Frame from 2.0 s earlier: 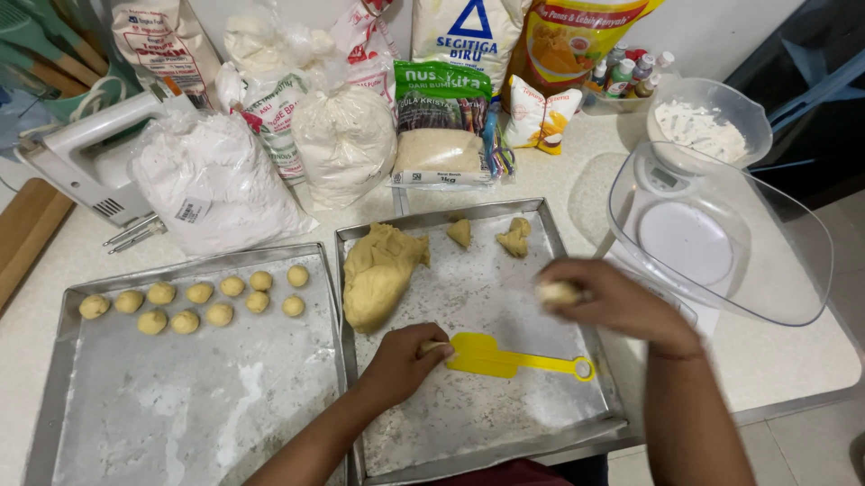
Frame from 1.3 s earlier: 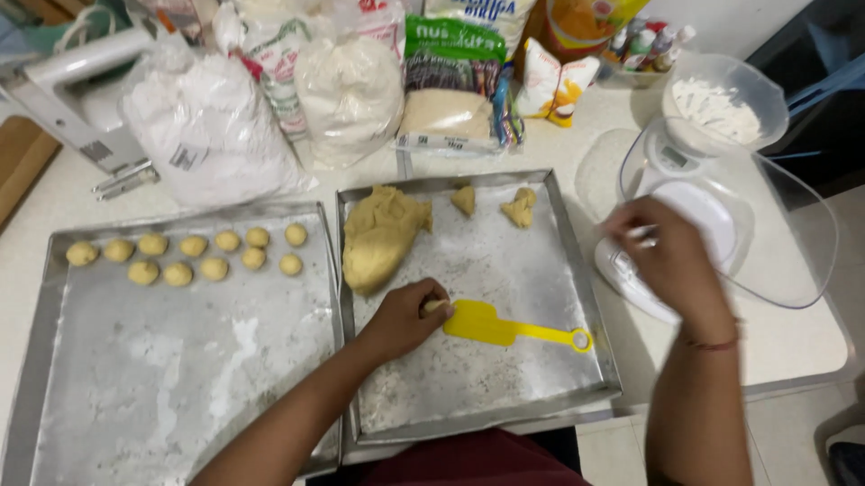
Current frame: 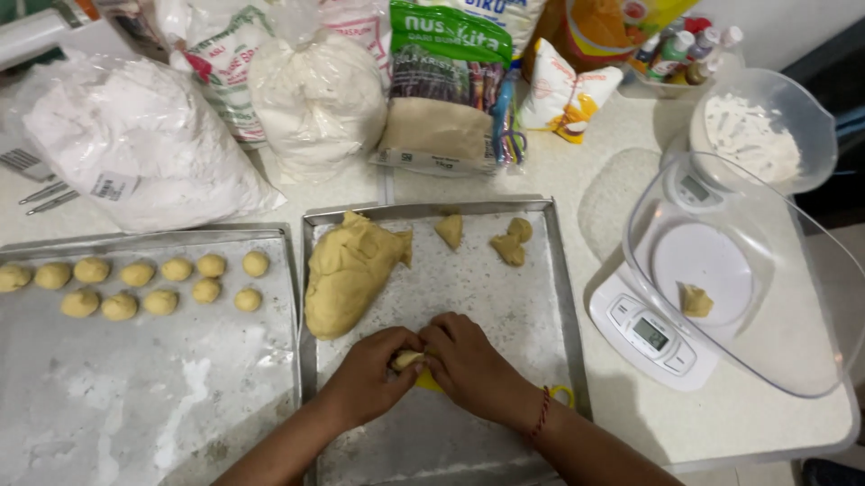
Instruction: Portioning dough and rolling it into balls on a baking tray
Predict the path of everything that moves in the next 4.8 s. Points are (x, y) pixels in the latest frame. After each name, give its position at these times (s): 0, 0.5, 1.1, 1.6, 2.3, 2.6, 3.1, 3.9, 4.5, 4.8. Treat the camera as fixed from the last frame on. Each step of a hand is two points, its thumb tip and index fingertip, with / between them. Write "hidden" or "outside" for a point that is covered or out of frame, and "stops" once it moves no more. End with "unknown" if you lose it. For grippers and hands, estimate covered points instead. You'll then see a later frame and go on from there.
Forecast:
small dough portion: (695, 300) (695, 300) (695, 300) (695, 300) (695, 300) (695, 300) (693, 290) (419, 357) (424, 363) (433, 363)
small dough scrap: (407, 359) (413, 359) (408, 359) (410, 367) (410, 366) (408, 365) (405, 320) (398, 331) stops
left hand: (419, 366)/(421, 357) (424, 363)/(424, 359) (416, 366)/(417, 357) (419, 372)/(420, 356) (422, 375)/(414, 357) (420, 374)/(415, 353) (408, 354)/(406, 310) (415, 360)/(404, 361) (410, 356)/(403, 371) (412, 363)/(405, 377)
right hand: (425, 358)/(421, 349) (426, 358)/(422, 348) (422, 357)/(415, 347) (424, 365)/(421, 353) (424, 364)/(422, 351) (433, 362)/(427, 346) (686, 296)/(682, 282) (411, 373)/(390, 344) (408, 371)/(398, 355) (420, 371)/(413, 362)

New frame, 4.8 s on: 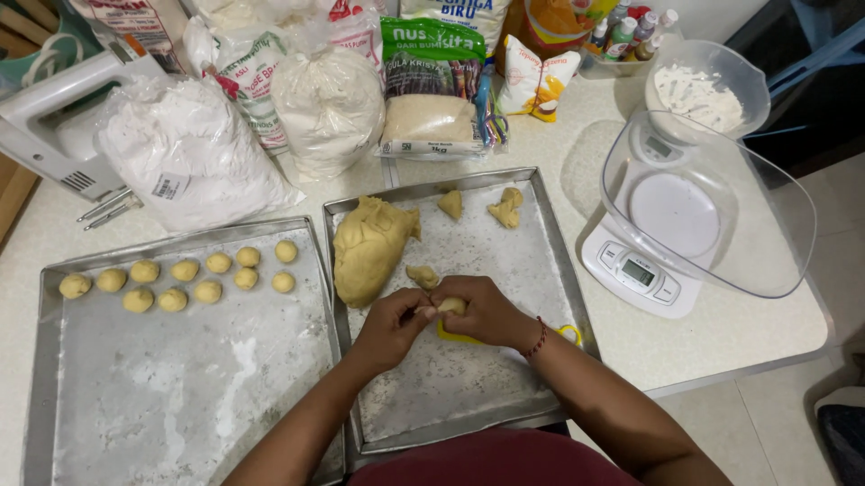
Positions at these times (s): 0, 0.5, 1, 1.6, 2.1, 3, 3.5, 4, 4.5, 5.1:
small dough portion: (451, 306) (690, 200) (666, 231) (666, 231) (666, 231) (666, 231) (551, 227) (418, 309) (445, 328) hidden
left hand: (433, 305)/(428, 318) (426, 295)/(432, 288) (421, 296)/(408, 260) (425, 298)/(417, 274) (412, 300)/(410, 265) (420, 304)/(418, 269) (423, 279)/(440, 281) (412, 264)/(431, 299) (417, 270)/(425, 301) (403, 271)/(471, 283)
right hand: (441, 312)/(434, 305) (679, 205)/(686, 181) (432, 308)/(416, 292) (440, 268)/(433, 266) (425, 294)/(422, 270) (662, 204)/(661, 186) (553, 250)/(559, 205) (437, 300)/(431, 288) (415, 328)/(408, 304) (473, 247)/(488, 283)

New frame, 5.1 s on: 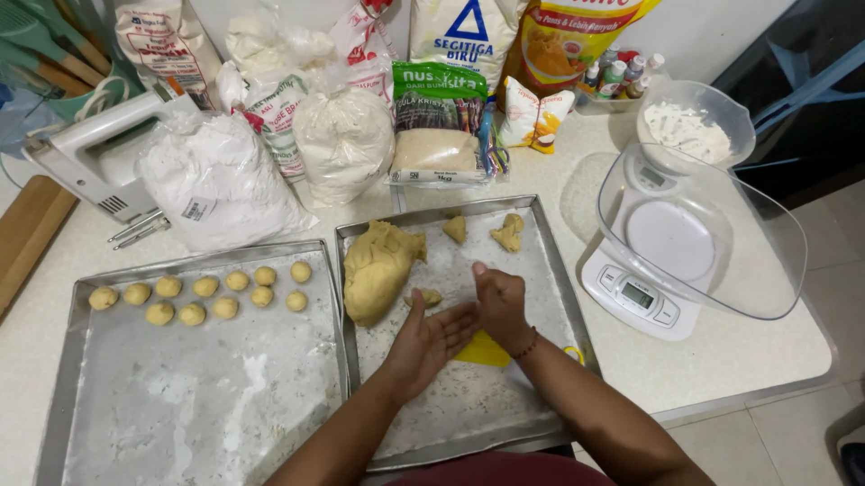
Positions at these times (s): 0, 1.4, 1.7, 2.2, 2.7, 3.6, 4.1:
left hand: (412, 290)/(476, 304) (404, 282)/(457, 305) (414, 288)/(447, 299) (357, 291)/(418, 301) (355, 291)/(433, 285) (363, 285)/(418, 315) (356, 281)/(439, 277)
right hand: (478, 268)/(492, 302) (456, 284)/(466, 309) (448, 300)/(458, 320) (407, 383)/(391, 319) (404, 374)/(391, 323) (412, 417)/(395, 355) (411, 354)/(401, 299)

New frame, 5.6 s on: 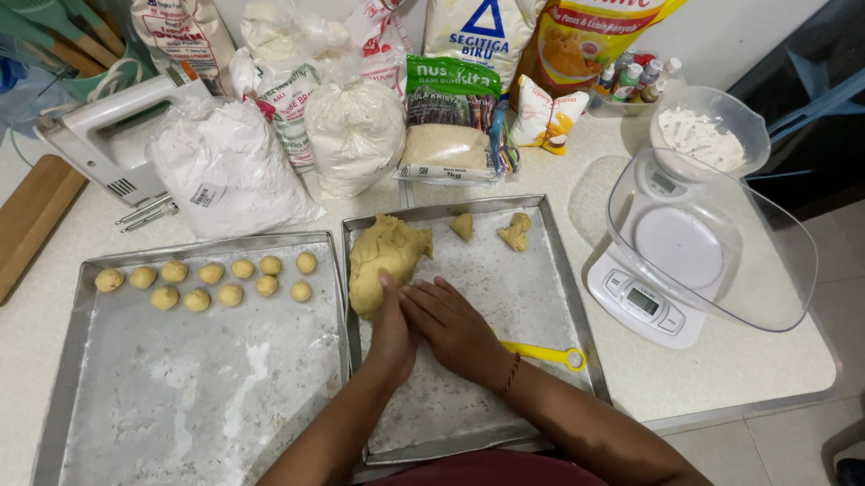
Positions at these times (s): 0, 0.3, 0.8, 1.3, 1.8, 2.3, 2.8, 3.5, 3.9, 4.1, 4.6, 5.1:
left hand: (382, 262)/(419, 275) (378, 271)/(413, 281) (377, 266)/(432, 281) (377, 266)/(403, 281) (390, 261)/(429, 282) (387, 263)/(423, 283) (390, 272)/(436, 286) (396, 266)/(423, 299) (387, 268)/(450, 283) (408, 273)/(462, 302) (396, 271)/(416, 296) (376, 267)/(428, 277)
right hand: (410, 320)/(397, 296) (404, 320)/(394, 304) (413, 314)/(410, 291) (404, 325)/(404, 314) (410, 325)/(410, 294) (412, 319)/(410, 296) (424, 313)/(413, 300) (438, 323)/(424, 304) (433, 313)/(421, 279) (481, 275)/(479, 302) (437, 358)/(416, 312) (413, 319)/(398, 300)

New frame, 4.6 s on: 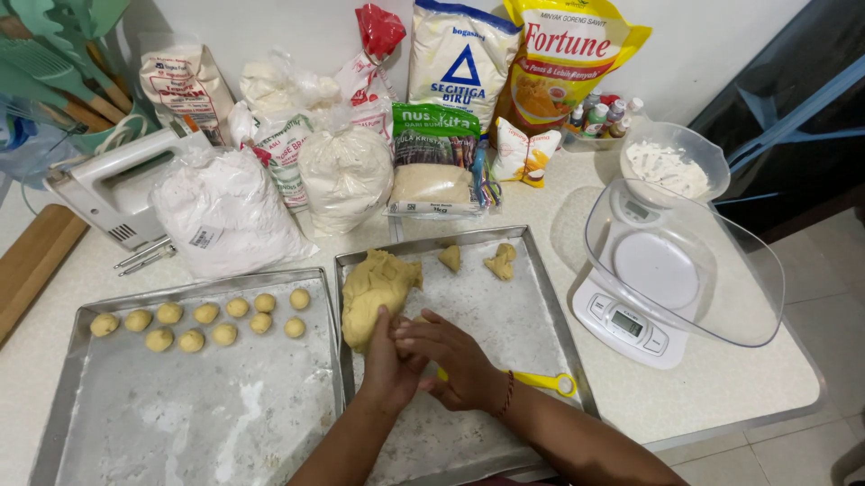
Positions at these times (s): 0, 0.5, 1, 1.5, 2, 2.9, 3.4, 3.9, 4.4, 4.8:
left hand: (384, 305)/(404, 328) (364, 302)/(415, 310) (373, 308)/(414, 322) (376, 300)/(422, 309) (403, 304)/(430, 327) (383, 301)/(421, 326) (385, 301)/(435, 326) (379, 299)/(418, 320) (374, 299)/(421, 320) (376, 300)/(405, 327)
right hand: (424, 387)/(402, 343) (401, 351)/(386, 333) (404, 353)/(393, 337) (413, 346)/(410, 318) (426, 329)/(417, 319) (417, 343)/(403, 334) (421, 336)/(410, 327) (406, 355)/(403, 334) (413, 352)/(408, 331) (418, 356)/(409, 324)

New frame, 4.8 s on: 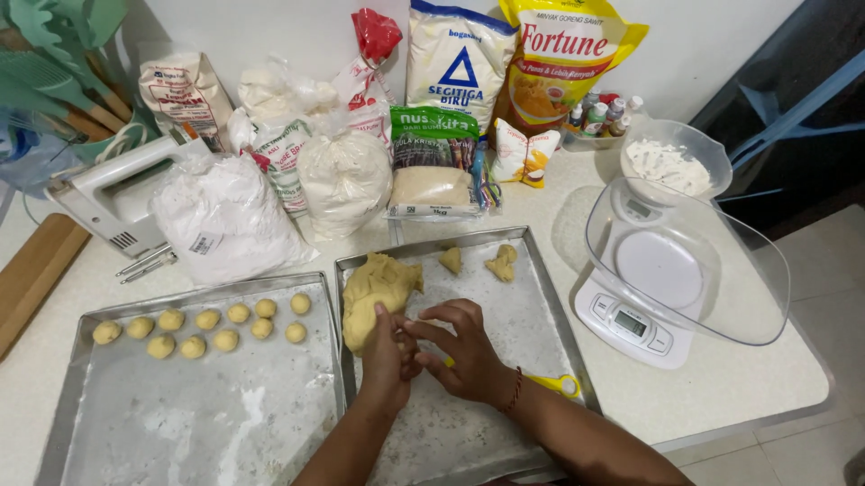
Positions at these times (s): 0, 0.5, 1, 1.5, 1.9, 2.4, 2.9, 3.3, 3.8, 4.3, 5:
left hand: (376, 303)/(406, 329) (375, 304)/(446, 322) (388, 301)/(446, 311) (378, 304)/(401, 339) (370, 307)/(435, 300) (382, 303)/(431, 303) (389, 304)/(402, 346) (382, 305)/(442, 300) (382, 304)/(445, 298) (432, 336)/(439, 302) (395, 357)/(413, 317)
right hand: (419, 357)/(409, 326) (434, 333)/(423, 318) (447, 337)/(432, 325) (427, 366)/(412, 327) (414, 354)/(399, 322) (442, 318)/(455, 346) (440, 366)/(423, 329) (418, 348)/(402, 315) (419, 376)/(408, 340) (419, 378)/(404, 315) (405, 402)/(388, 340)

